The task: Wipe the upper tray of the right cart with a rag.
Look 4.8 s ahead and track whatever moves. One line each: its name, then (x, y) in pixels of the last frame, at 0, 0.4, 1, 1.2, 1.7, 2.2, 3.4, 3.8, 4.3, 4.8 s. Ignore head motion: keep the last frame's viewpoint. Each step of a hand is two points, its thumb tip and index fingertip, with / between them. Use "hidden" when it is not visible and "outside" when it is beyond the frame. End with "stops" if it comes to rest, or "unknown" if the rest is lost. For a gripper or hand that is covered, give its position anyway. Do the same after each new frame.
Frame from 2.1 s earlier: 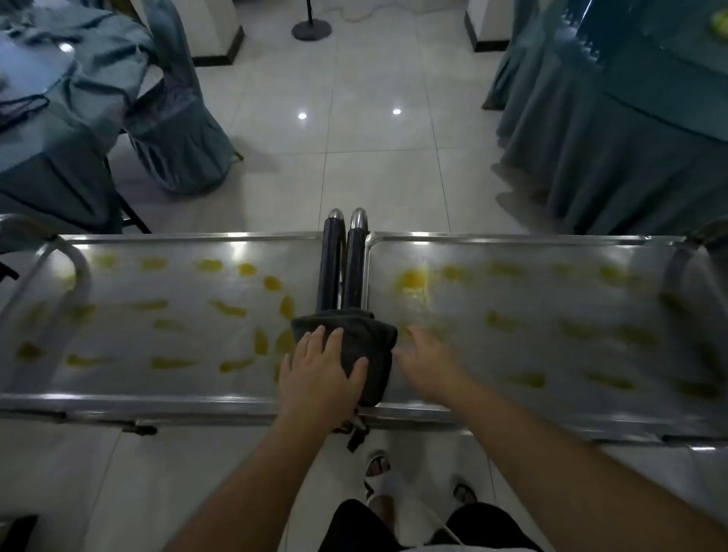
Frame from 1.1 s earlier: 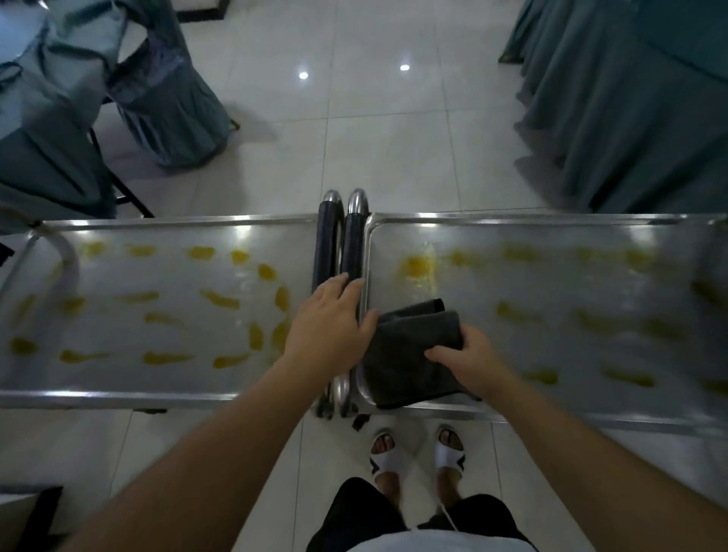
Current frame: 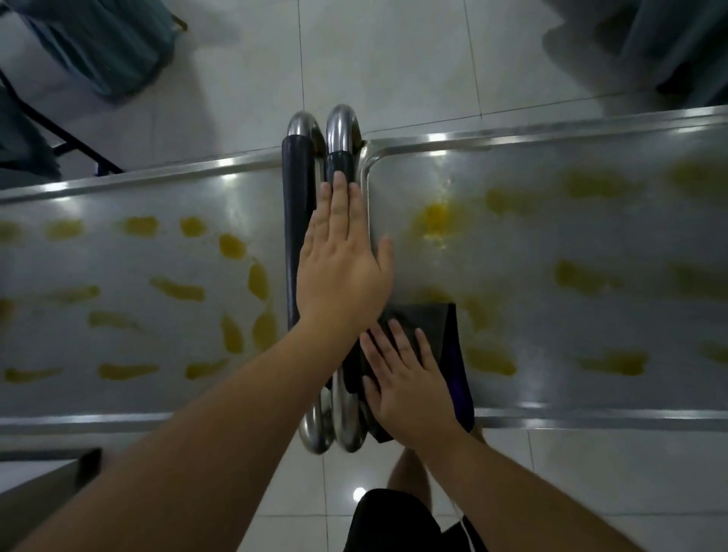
dark gray rag with purple underside: (416, 359) (418, 185) (483, 372) (485, 345) (471, 172) (560, 376) (621, 362) (621, 165) (407, 182) (616, 178)
left hand: (381, 232)/(343, 183) (374, 232)/(343, 184) (377, 233)/(344, 184) (375, 238)/(343, 186) (380, 239)/(347, 181) (382, 242)/(354, 185) (397, 243)/(358, 190) (393, 245)/(356, 189) (385, 240)/(352, 189) (393, 236)/(358, 187)
right hand: (367, 375)/(367, 333) (373, 195)/(375, 162) (443, 399)/(440, 353) (440, 367)/(434, 323) (432, 185)/(433, 149) (523, 410)/(514, 365) (575, 380)/(566, 332) (576, 164)/(589, 130) (371, 194)/(369, 157) (571, 175)/(590, 144)

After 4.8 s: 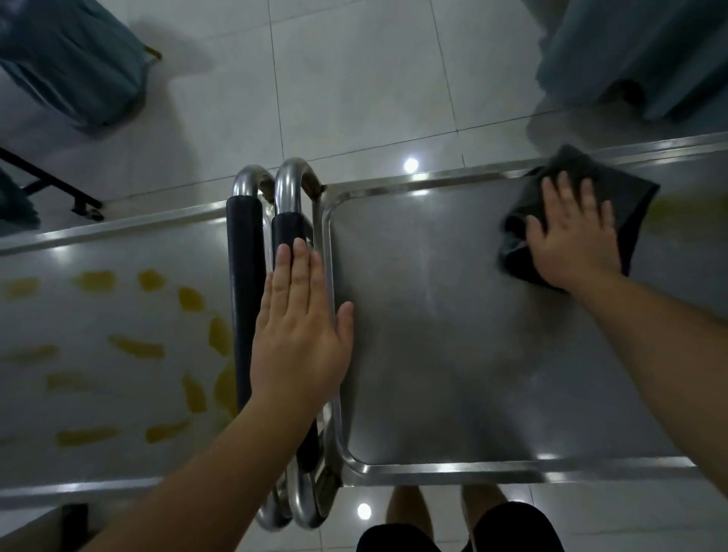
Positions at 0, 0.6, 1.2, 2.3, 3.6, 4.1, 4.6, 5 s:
dark gray rag with purple underside: (577, 216) (412, 298) (437, 343) (387, 420) (630, 411) (624, 410) (699, 408) outside
left hand: (343, 299)/(305, 249) (341, 297)/(304, 249) (340, 295)/(301, 247) (343, 298)/(304, 248) (519, 336)/(492, 285) (560, 290)/(536, 251) (552, 294)/(527, 252) (552, 294)/(525, 251)
right hand: (531, 215)/(549, 181) (372, 319)/(364, 278) (392, 355)/(402, 310) (347, 441)/(342, 398) (585, 412)/(589, 367) (579, 410)/(592, 362) (645, 413)/(647, 363) outside

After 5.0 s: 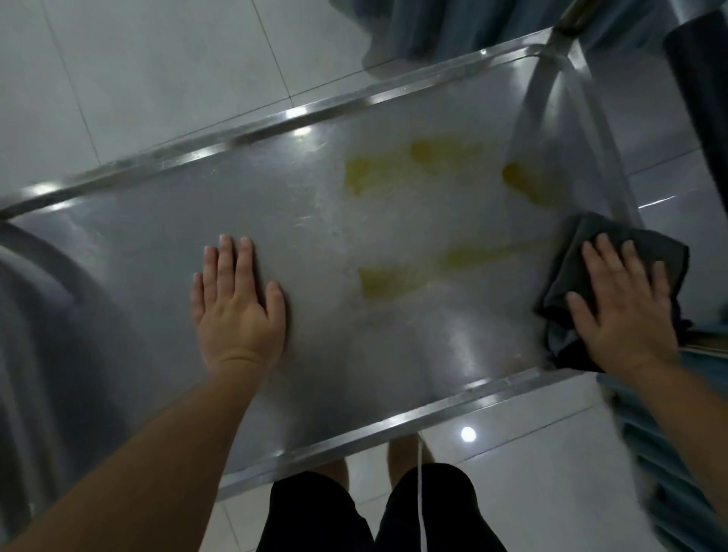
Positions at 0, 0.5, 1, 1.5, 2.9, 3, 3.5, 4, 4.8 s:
dark gray rag with purple underside: (614, 290) (353, 324) (541, 191) (337, 186) (563, 162) (588, 228) (558, 227) (510, 177) (411, 123)
right hand: (573, 291)/(589, 246) (315, 353)/(301, 301) (496, 178)/(534, 142) (301, 217)/(285, 164) (518, 172)/(530, 124) (543, 241)/(556, 190) (516, 244)/(516, 195) (467, 191)/(476, 142) (366, 130)/(378, 79)

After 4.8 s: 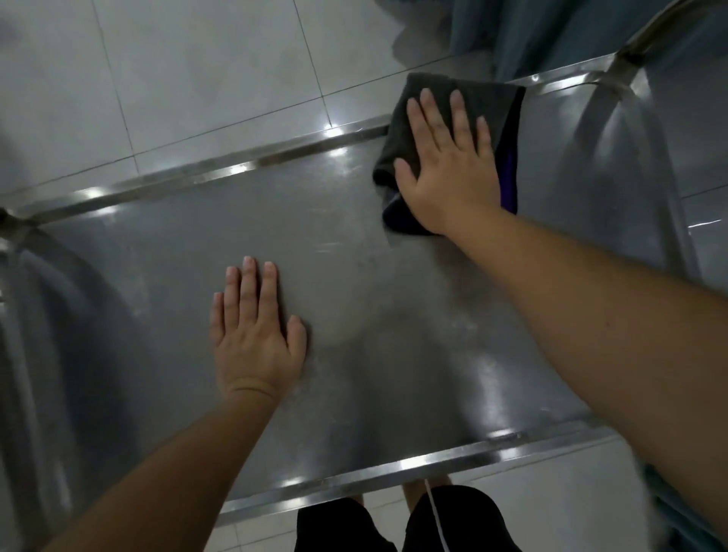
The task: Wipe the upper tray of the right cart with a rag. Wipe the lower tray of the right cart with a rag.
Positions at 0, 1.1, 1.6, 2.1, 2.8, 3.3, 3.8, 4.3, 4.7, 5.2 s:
dark gray rag with purple underside: (452, 153) (347, 181) (408, 422) (336, 209) (381, 446) (314, 498) outside outside outside outside
left hand: (289, 316)/(258, 266) (283, 317)/(257, 265) (281, 323)/(261, 268) (279, 321)/(261, 267) (279, 321)/(260, 267) (233, 444)/(230, 394) outside/(170, 517) outside outside outside
right hand: (403, 158)/(420, 104) (302, 199)/(308, 147) (367, 460)/(362, 401) (292, 224)/(295, 174) (338, 486)/(339, 461) (300, 449)/(335, 469) outside outside outside outside

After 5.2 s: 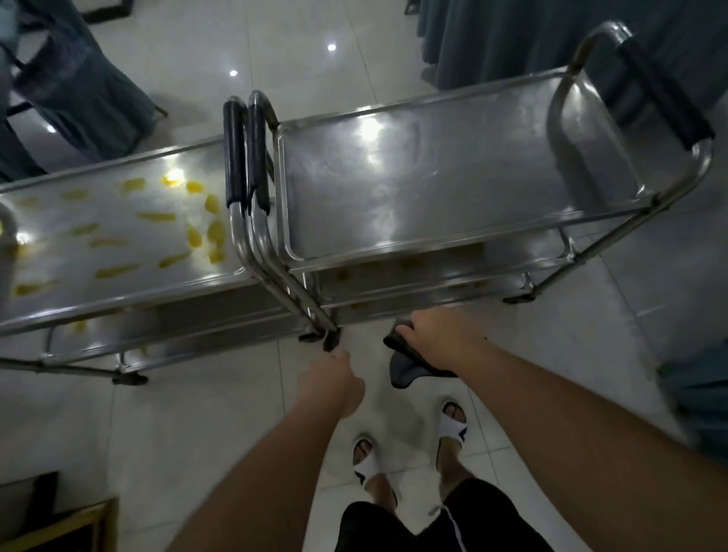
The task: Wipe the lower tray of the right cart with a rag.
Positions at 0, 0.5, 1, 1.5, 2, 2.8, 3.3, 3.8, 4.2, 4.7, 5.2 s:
dark gray rag with purple underside: (409, 357) (407, 344) (382, 318) (360, 294) (349, 281) (335, 273) (383, 273) (402, 270) (397, 267) (385, 252) (352, 252)
left hand: (355, 376)/(343, 350) (375, 351)/(362, 334) (347, 329)/(340, 320) (346, 325)/(342, 318) (321, 321)/(320, 320) (301, 283)/(295, 282) (300, 281)/(289, 277) stops
right hand: (401, 322)/(418, 334) (400, 319)/(415, 330) (376, 298)/(388, 307) (354, 268)/(366, 278) (344, 254)/(353, 263) (316, 280)/(315, 265) (366, 279)/(368, 261) (387, 277)/(388, 260) (380, 272)/(382, 256) (371, 256)/(372, 241) (336, 257)/(338, 241)

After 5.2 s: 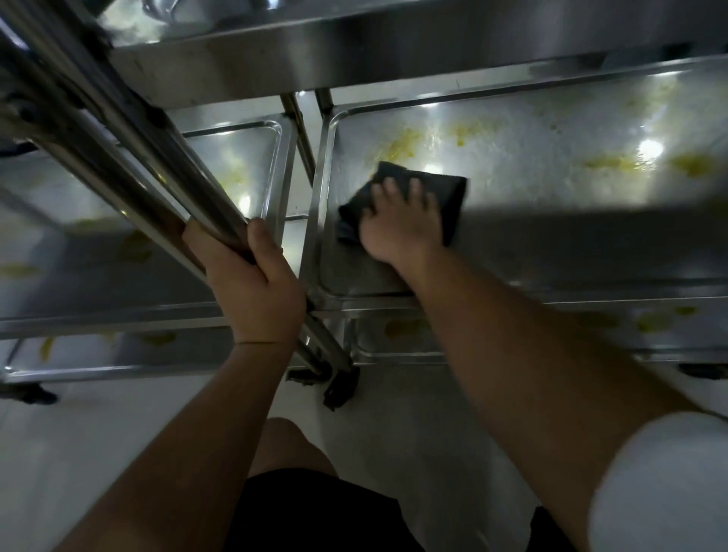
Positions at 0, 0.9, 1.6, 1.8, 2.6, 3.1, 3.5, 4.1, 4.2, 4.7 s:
dark gray rag with purple underside: (404, 207) (483, 248) (607, 249) (648, 246) (652, 247) (650, 244) (726, 241) outside outside outside
left hand: (246, 218)/(214, 207) (246, 216)/(217, 207) (251, 215)/(209, 203) (257, 216)/(215, 204) (450, 325)/(448, 285) (556, 261)/(539, 230) (602, 235)/(577, 223) (613, 248)/(583, 215) (613, 249)/(585, 217) (610, 244)/(578, 217)
right hand: (367, 210)/(377, 183) (439, 255)/(448, 224) (572, 261)/(558, 230) (616, 254)/(598, 222) (613, 254)/(598, 220) (595, 243)/(593, 213) (680, 247)/(658, 212) outside outside outside

